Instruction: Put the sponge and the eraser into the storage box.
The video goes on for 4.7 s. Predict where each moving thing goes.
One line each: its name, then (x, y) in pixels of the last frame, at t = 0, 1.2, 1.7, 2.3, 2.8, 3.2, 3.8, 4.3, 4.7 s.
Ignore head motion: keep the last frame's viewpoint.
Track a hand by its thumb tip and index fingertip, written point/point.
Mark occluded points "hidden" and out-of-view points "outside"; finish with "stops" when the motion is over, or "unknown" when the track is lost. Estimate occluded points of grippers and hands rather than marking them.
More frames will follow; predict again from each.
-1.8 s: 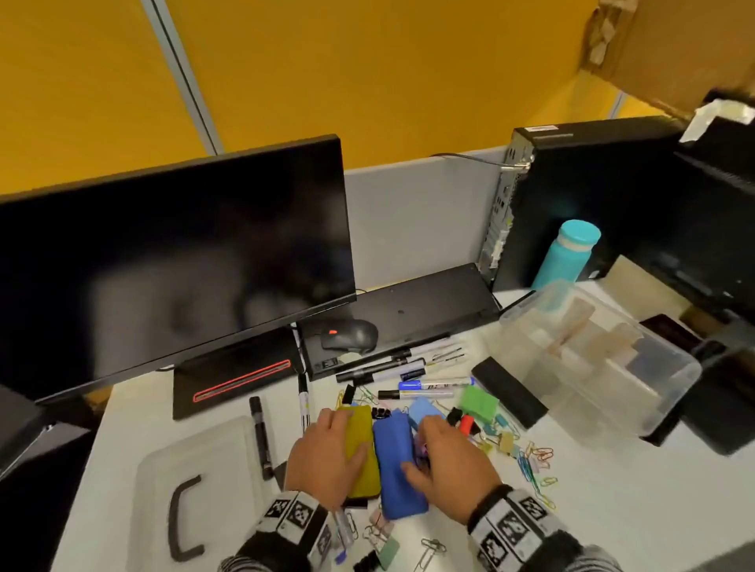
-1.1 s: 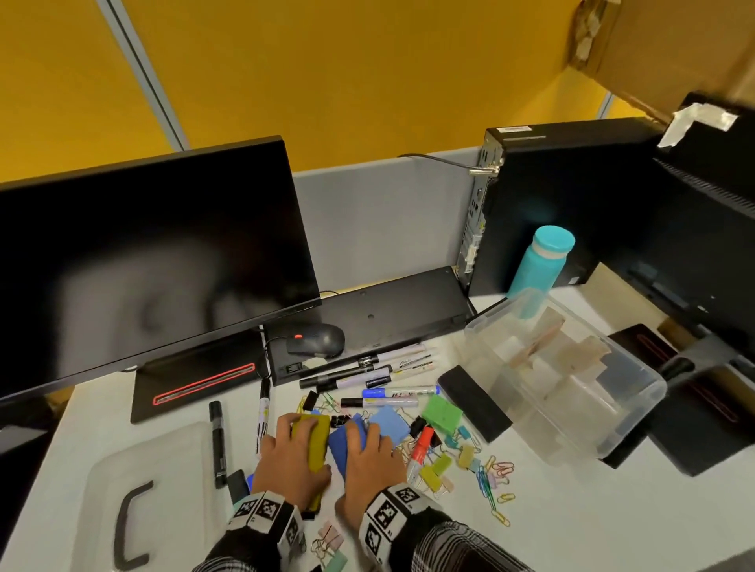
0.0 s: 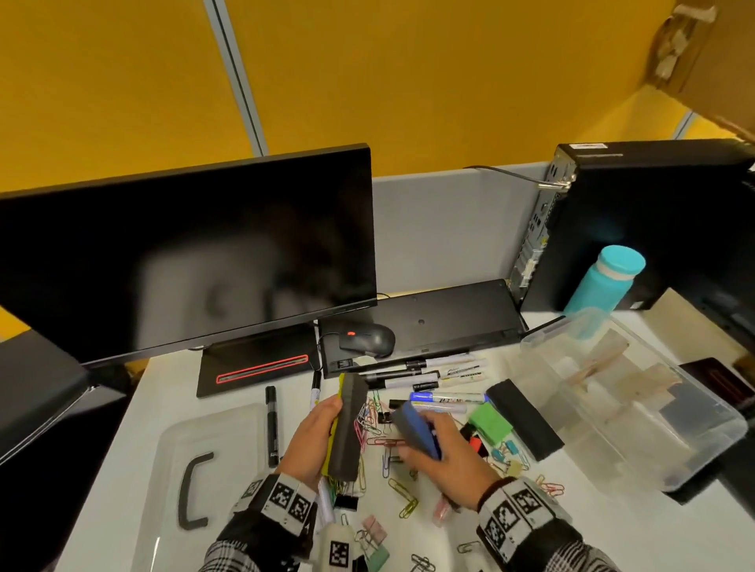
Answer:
yellow sponge eraser: (346, 427) (342, 416) (358, 428) (336, 412) (343, 416) (353, 422) (353, 417) (345, 445) (345, 434)
blue sponge eraser: (416, 430) (402, 430) (388, 416) (359, 416) (367, 422) (377, 423) (376, 419) (367, 445) (367, 434)
black eraser with white stripe: (524, 419) (524, 419) (524, 419) (524, 419) (524, 419) (524, 419) (524, 419) (513, 411) (473, 387)
left hand: (340, 394)/(357, 407) (332, 388)/(354, 411) (369, 379)/(384, 391) (348, 366)/(360, 371) (361, 377)/(377, 389) (370, 374)/(380, 386) (371, 371)/(377, 381) (369, 393)/(367, 409) (359, 381)/(369, 397)
right hand: (397, 449)/(410, 418) (389, 450)/(386, 402) (395, 404)/(389, 378) (363, 424)/(362, 384) (377, 436)/(371, 402) (403, 437)/(396, 421) (425, 452)/(422, 445) (512, 434)/(532, 400) (467, 405)/(483, 373)

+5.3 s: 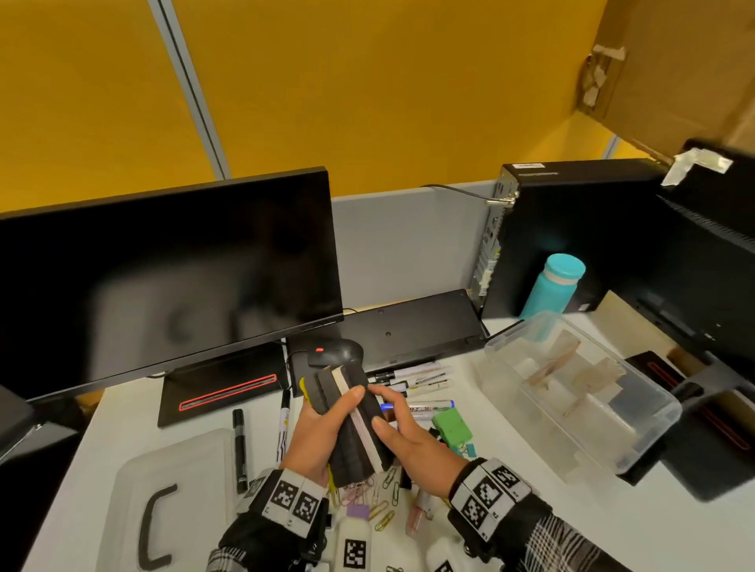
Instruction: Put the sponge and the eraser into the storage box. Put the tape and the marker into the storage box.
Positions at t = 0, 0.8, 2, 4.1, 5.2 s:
yellow sponge eraser: (319, 425) (462, 318) (527, 345) hidden (519, 352)
blue sponge eraser: (335, 429) (470, 330) (533, 354) hidden (525, 358)
black eraser with white stripe: (363, 418) (480, 349) (540, 364) hidden (532, 364)
left hand: (362, 393)/(359, 382) (486, 315)/(458, 308) (520, 363)/(504, 368) (527, 360)/(513, 366) (342, 454)/(339, 433)
right hand: (369, 417)/(367, 382) (484, 362)/(473, 306) (545, 344)/(538, 326) (539, 347)/(536, 344) (401, 448)/(408, 406)

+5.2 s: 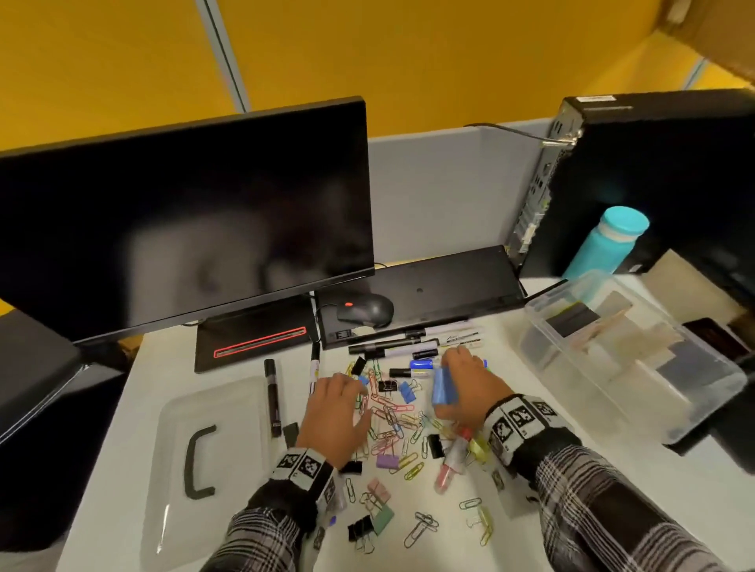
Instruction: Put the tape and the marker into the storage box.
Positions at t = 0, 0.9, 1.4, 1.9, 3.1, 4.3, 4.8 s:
small blue box: (444, 386) (558, 321) (549, 327) (557, 321) (589, 310) stops
small green box: hidden (489, 391) (481, 383) (482, 373) (540, 315) (563, 324) (564, 324)
left hand: (373, 407)/(370, 387) (471, 396)/(492, 371) (485, 391)/(482, 363) (494, 383)/(486, 351) (559, 327)/(531, 297) (569, 334)/(541, 297) (547, 350)/(535, 307)
right hand: (432, 404)/(441, 364) (553, 317)/(577, 293) (551, 332)/(569, 311) (556, 328)/(567, 303) (562, 287)/(570, 290) (572, 300)/(579, 290) (551, 286)/(554, 288)

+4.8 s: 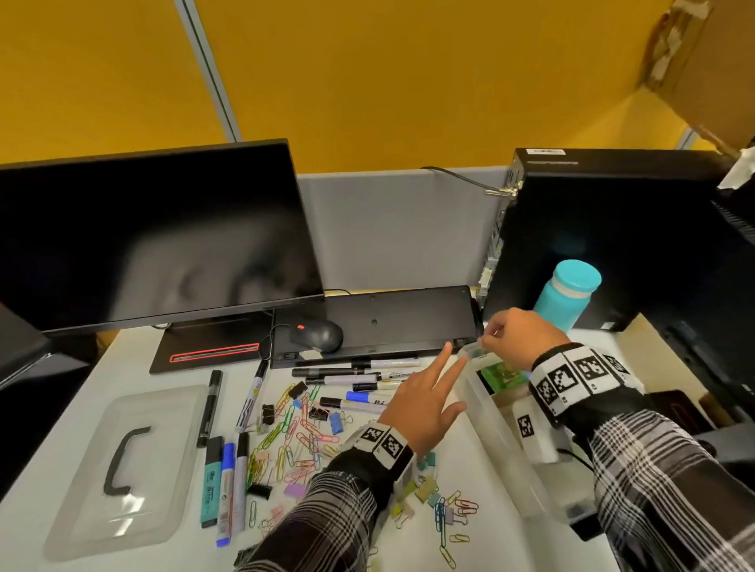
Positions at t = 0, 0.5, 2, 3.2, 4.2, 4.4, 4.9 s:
pair of blue-capped and black-capped markers: (359, 401) (359, 400) (518, 368) hidden (522, 409) stops
white marker with black cap: (343, 379) (346, 377) (349, 357) (544, 406) (532, 424) stops
left hand: (465, 401)/(462, 354) (326, 395)/(337, 376) (340, 371)/(342, 358) (543, 406)/(535, 398) (507, 390)/(519, 382) (391, 379)/(401, 370) (352, 383)/(379, 351)
right hand: (479, 335)/(486, 337) (377, 410)/(377, 385) (552, 371)/(541, 348) (580, 421)/(588, 372) (558, 412)/(572, 359) (467, 378)/(468, 339) (399, 415)/(394, 369)

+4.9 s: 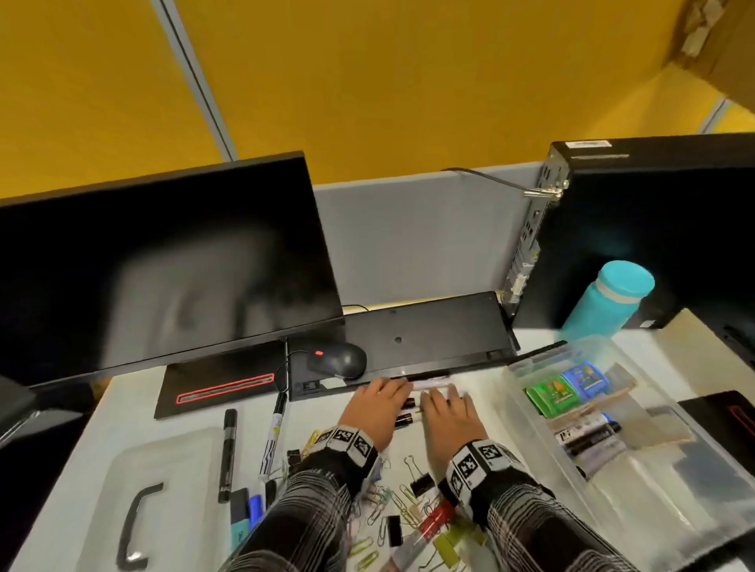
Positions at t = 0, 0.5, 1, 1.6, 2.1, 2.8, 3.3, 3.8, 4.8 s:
pair of thin black-capped markers: (413, 412) (417, 427) (405, 413) (589, 399) (606, 449) hidden hidden hidden hidden
pale marker with black cap: (425, 382) (392, 380) (291, 431) (329, 413) (423, 414) (639, 432) (612, 448) (612, 448) hidden
slim white pen with black cap: (272, 434) (272, 434) (277, 440) (337, 400) (427, 401) (635, 442) (605, 435) (605, 435) hidden
red-capped marker: (419, 537) (419, 537) (419, 537) (419, 537) (419, 537) (419, 537) (419, 537) (419, 537) (296, 524)
bunch of teal highlighter, blue and black markers: (245, 517) (245, 517) (245, 517) (245, 517) (245, 517) (245, 517) (245, 517) (251, 531) (262, 561)
left hand: (383, 413)/(410, 374) (372, 389)/(380, 372) (271, 437)/(294, 420) (318, 421)/(321, 406) (419, 427)/(413, 419) (615, 435)/(611, 426) (572, 404)/(604, 397) (317, 452)/(330, 445) (237, 563)/(259, 546)
right hand: (438, 444)/(426, 391) (440, 432)/(433, 419) (435, 434)/(428, 416) (633, 412)/(607, 373) (625, 411)/(611, 408) (676, 434)/(678, 400) (673, 439)/(681, 402) (517, 471)/(495, 445) (279, 548)/(289, 534)

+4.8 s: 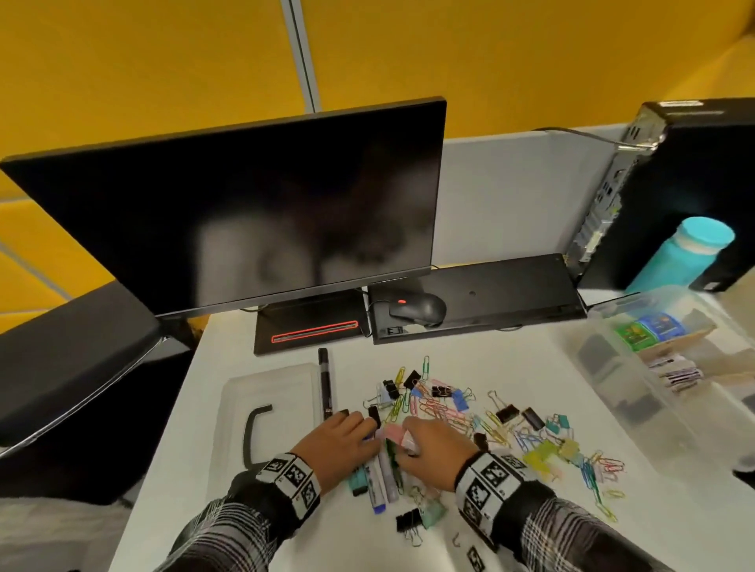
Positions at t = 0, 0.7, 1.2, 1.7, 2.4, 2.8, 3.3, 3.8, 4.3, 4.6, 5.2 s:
red-capped marker: (401, 438) (393, 444) (427, 396) (545, 332) (691, 355) (688, 325) (681, 380) hidden hidden hidden hidden
thick white marker with black cap: (387, 466) (378, 432) (404, 389) (518, 335) (683, 377) (678, 373) (678, 373) hidden hidden hidden hidden
bunch of teal highlighter, blue and black markers: (366, 472) (337, 389) (346, 384) (430, 355) (533, 366) (543, 360) (581, 366) (684, 364) (694, 337) (698, 351) (664, 364)
left hand: (348, 468)/(366, 456) (323, 380)/(340, 365) (335, 375)/(350, 364) (428, 360)/(429, 345) (533, 373)/(527, 360) (545, 369)/(533, 356) (583, 375)/(576, 365) (661, 355)/(652, 345) (674, 337)/(653, 323) (681, 339)/(659, 334) (620, 306)/(628, 309)
right hand: (396, 450)/(400, 442) (394, 461)/(397, 444) (419, 412)/(420, 395) (551, 346)/(544, 334) (714, 363)/(682, 343) (709, 334)/(700, 328) (739, 355)/(731, 326) (742, 366)/(719, 323) stops

